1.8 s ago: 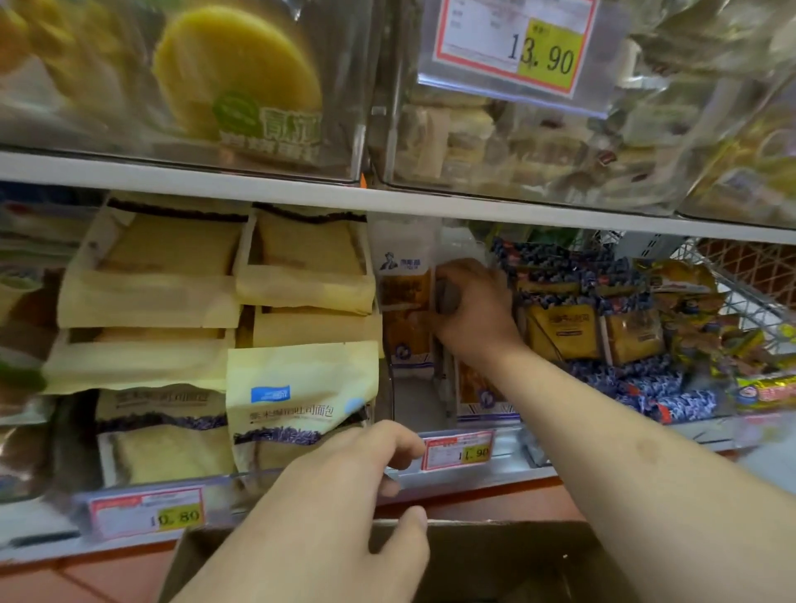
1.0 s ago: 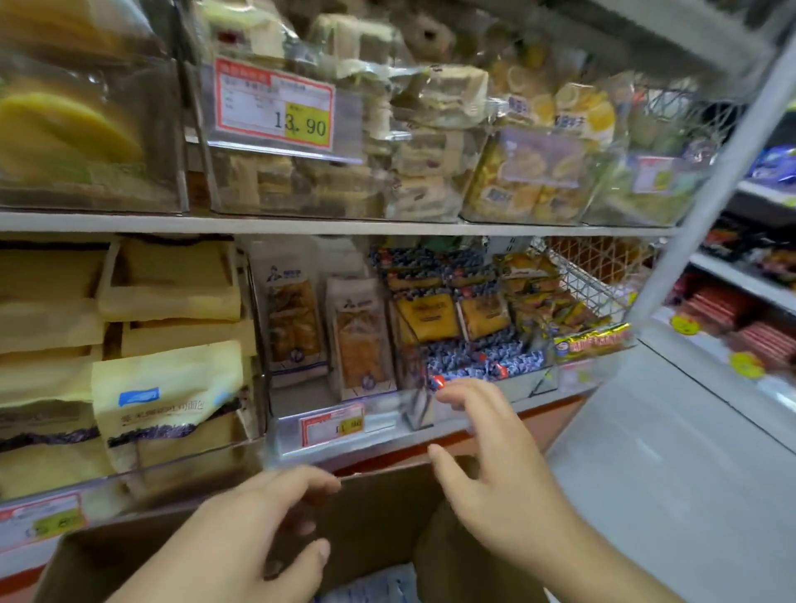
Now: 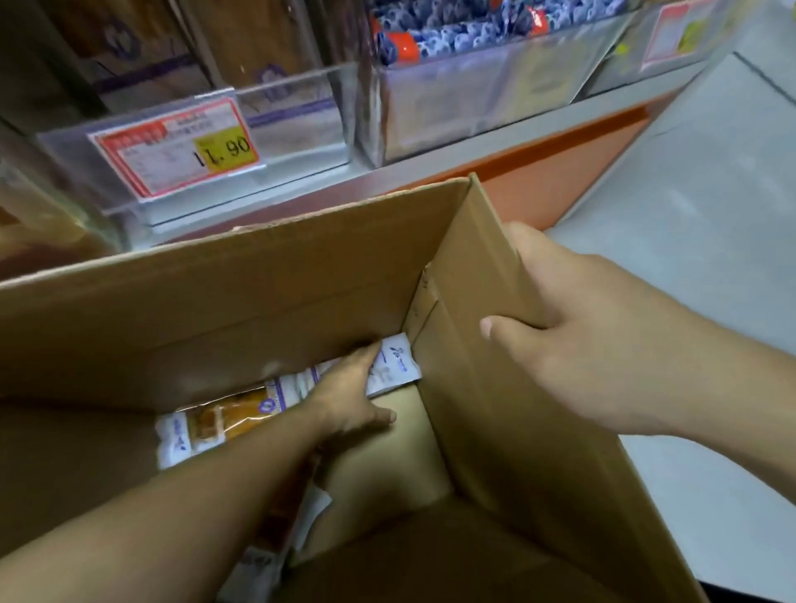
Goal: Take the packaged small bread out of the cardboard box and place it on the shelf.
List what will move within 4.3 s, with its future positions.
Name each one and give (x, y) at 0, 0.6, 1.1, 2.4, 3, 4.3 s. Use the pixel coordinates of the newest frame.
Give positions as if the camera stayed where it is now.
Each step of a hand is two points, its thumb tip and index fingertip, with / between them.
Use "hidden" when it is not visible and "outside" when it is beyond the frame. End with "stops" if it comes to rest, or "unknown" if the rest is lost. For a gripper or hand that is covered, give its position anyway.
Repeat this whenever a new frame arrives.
small bread in white and clear wrapper: (361, 373) (371, 396) (365, 429) outside outside outside
left hand: (398, 418)/(375, 339) (350, 406)/(364, 382) (343, 484)/(352, 410) unknown
right hand: (473, 312)/(472, 262) (466, 306)/(472, 271) (435, 299)/(453, 250) unknown

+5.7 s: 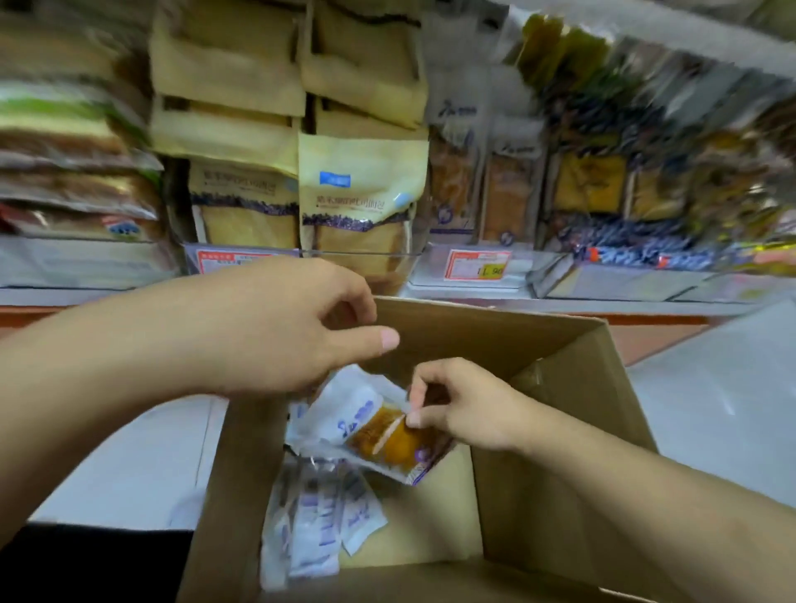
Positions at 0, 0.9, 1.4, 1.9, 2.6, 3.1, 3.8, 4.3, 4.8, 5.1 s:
small bread in white and clear wrapper: (373, 429) (570, 165) (480, 148) (460, 180) (458, 187) stops
small bread in white and clear wrapper: (316, 520) (316, 520) (316, 520) (316, 520) (316, 520) (316, 520) (338, 487) (590, 361) (710, 262) (728, 296)
left hand: (408, 336)/(378, 328) (465, 255)/(475, 198) (460, 263)/(466, 226) (449, 273)/(451, 243) (352, 376)/(351, 322) (315, 413)/(331, 355) (353, 414)/(354, 358) (534, 321)/(465, 388) (591, 294)/(572, 286) (608, 356)/(597, 294)
right hand: (410, 421)/(419, 414) (560, 191)/(583, 161) (481, 164)/(501, 139) (462, 200)/(473, 182) (367, 403)/(374, 379) (338, 485)/(334, 450) (354, 473)/(365, 446) (559, 359)/(557, 327) (644, 396)/(643, 334) (629, 319)/(632, 277)

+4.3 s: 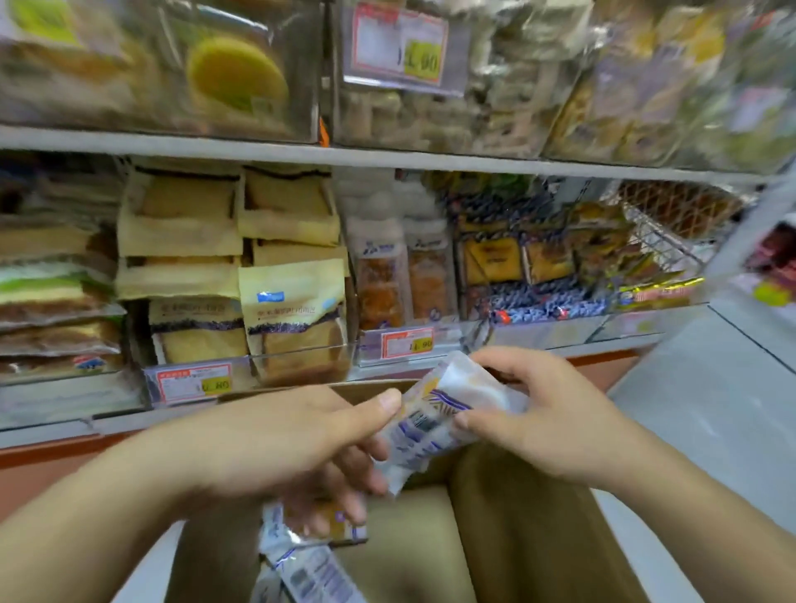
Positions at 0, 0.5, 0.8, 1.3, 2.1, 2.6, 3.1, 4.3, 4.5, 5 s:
small bread in white and clear wrapper: (442, 416) (465, 345) (507, 361) (507, 250) (434, 266) (451, 269) (436, 281) (427, 278) (425, 278) (433, 271)
left hand: (407, 393)/(386, 456) (459, 363)/(454, 357) (487, 408)/(478, 359) (443, 349)/(445, 293) (441, 361)/(448, 328) (472, 260)/(471, 212) (464, 247)/(440, 212) (449, 240)/(443, 209) (447, 245)/(435, 212) (460, 246)/(460, 207)
right hand: (459, 417)/(453, 390) (506, 435)/(488, 389) (500, 375)/(503, 341) (491, 269)/(503, 252) (440, 286)/(440, 236) (459, 290)/(457, 238) (470, 285)/(460, 244) (472, 294)/(456, 271) (470, 293)/(455, 259) (480, 283)/(464, 255)

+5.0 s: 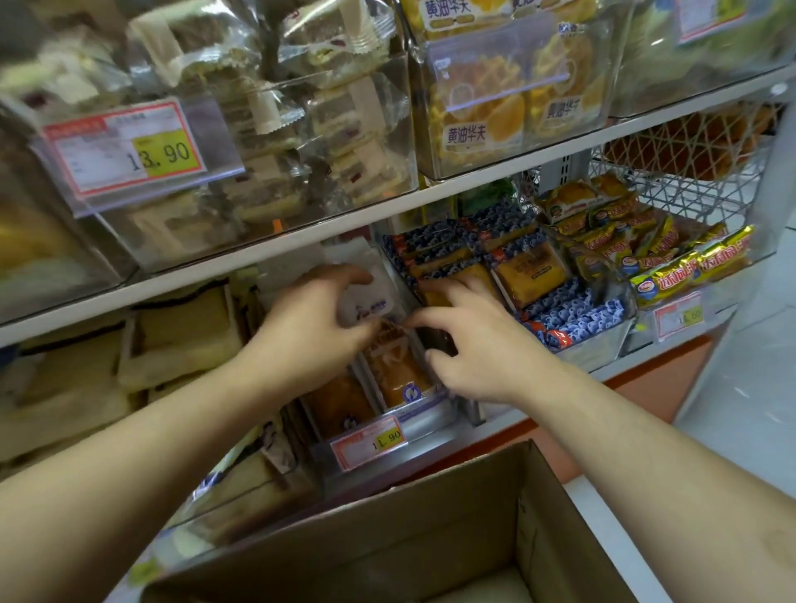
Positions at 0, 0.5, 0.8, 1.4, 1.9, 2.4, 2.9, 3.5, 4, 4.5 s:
small bread in white and clear wrapper: hidden outside outside outside outside outside (334, 528) (345, 369) (302, 361) (318, 368)
left hand: (381, 316)/(370, 270) outside outside outside outside outside/(279, 588) (340, 536)/(342, 479) (315, 462)/(298, 381) (316, 465)/(315, 399) (332, 474)/(334, 424)
right hand: (428, 348)/(403, 318) (337, 593)/(329, 586) outside outside outside (303, 559)/outside (364, 548)/(359, 477) (358, 358)/(370, 339) (335, 375)/(340, 355) (347, 383)/(361, 389)

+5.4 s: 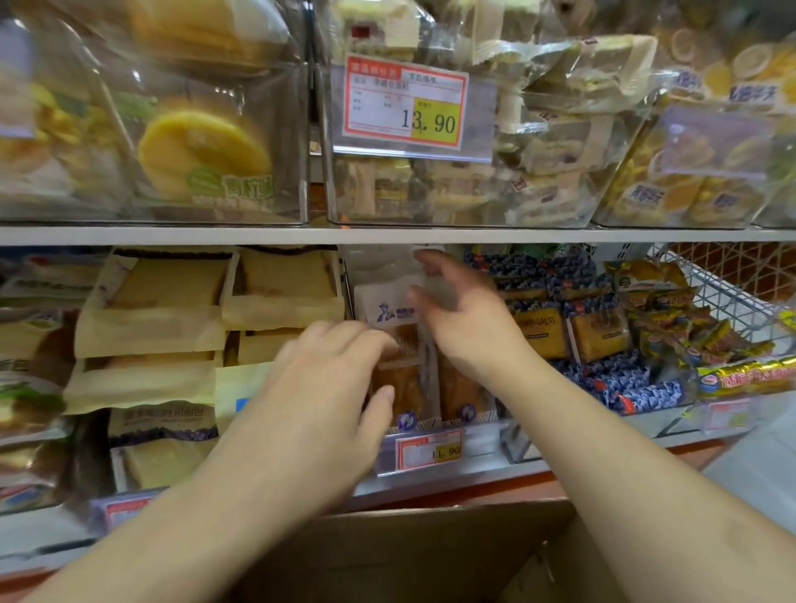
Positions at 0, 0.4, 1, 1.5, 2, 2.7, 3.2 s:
small bread in white and clear wrapper: (463, 379) (463, 379) (463, 379) (463, 379) (463, 379) (460, 362) (468, 328)
small bread in white and clear wrapper: (398, 354) (400, 367) (409, 360) (417, 372) (400, 378) (402, 377) (399, 370)
left hand: (404, 382)/(411, 329) (376, 299)/(370, 264) (389, 278)/(384, 260) (420, 302)/(405, 266) (401, 296)/(399, 258) (428, 324)/(413, 256) (427, 326)/(409, 257)
right hand: (406, 288)/(414, 251) (379, 303)/(384, 284) (405, 290)/(412, 284) (419, 330)/(434, 278) (394, 375)/(421, 336) (438, 316)/(450, 267) (467, 261)/(473, 247)

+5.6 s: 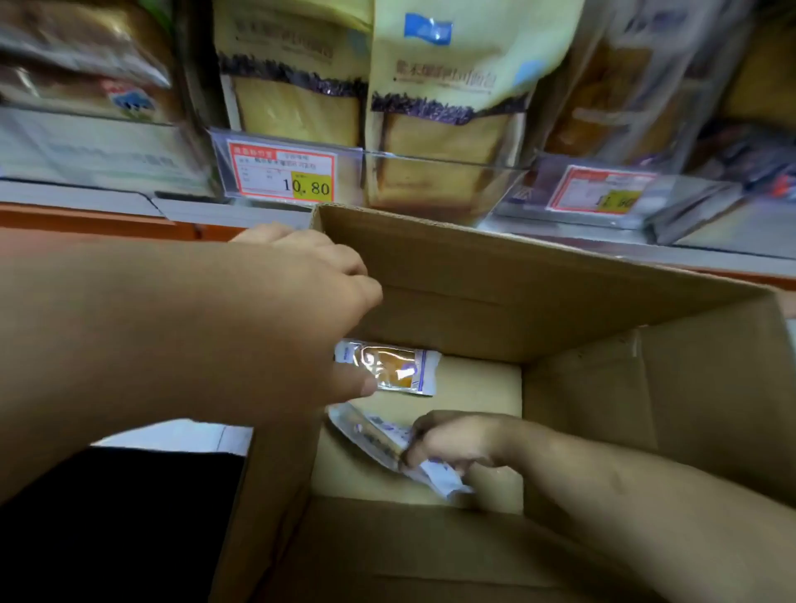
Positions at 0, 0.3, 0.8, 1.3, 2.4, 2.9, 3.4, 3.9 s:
small bread in white and clear wrapper: (398, 450) (515, 429) (759, 406) (791, 276) outside (772, 40) (716, 55) (702, 54)
left hand: (394, 364)/(384, 296) (519, 352)/(454, 282) (793, 306)/(617, 189) (679, 329)/(572, 274) outside outside outside outside
right hand: (406, 471)/(414, 464) (596, 437)/(510, 444) outside/(706, 370) outside outside outside outside outside

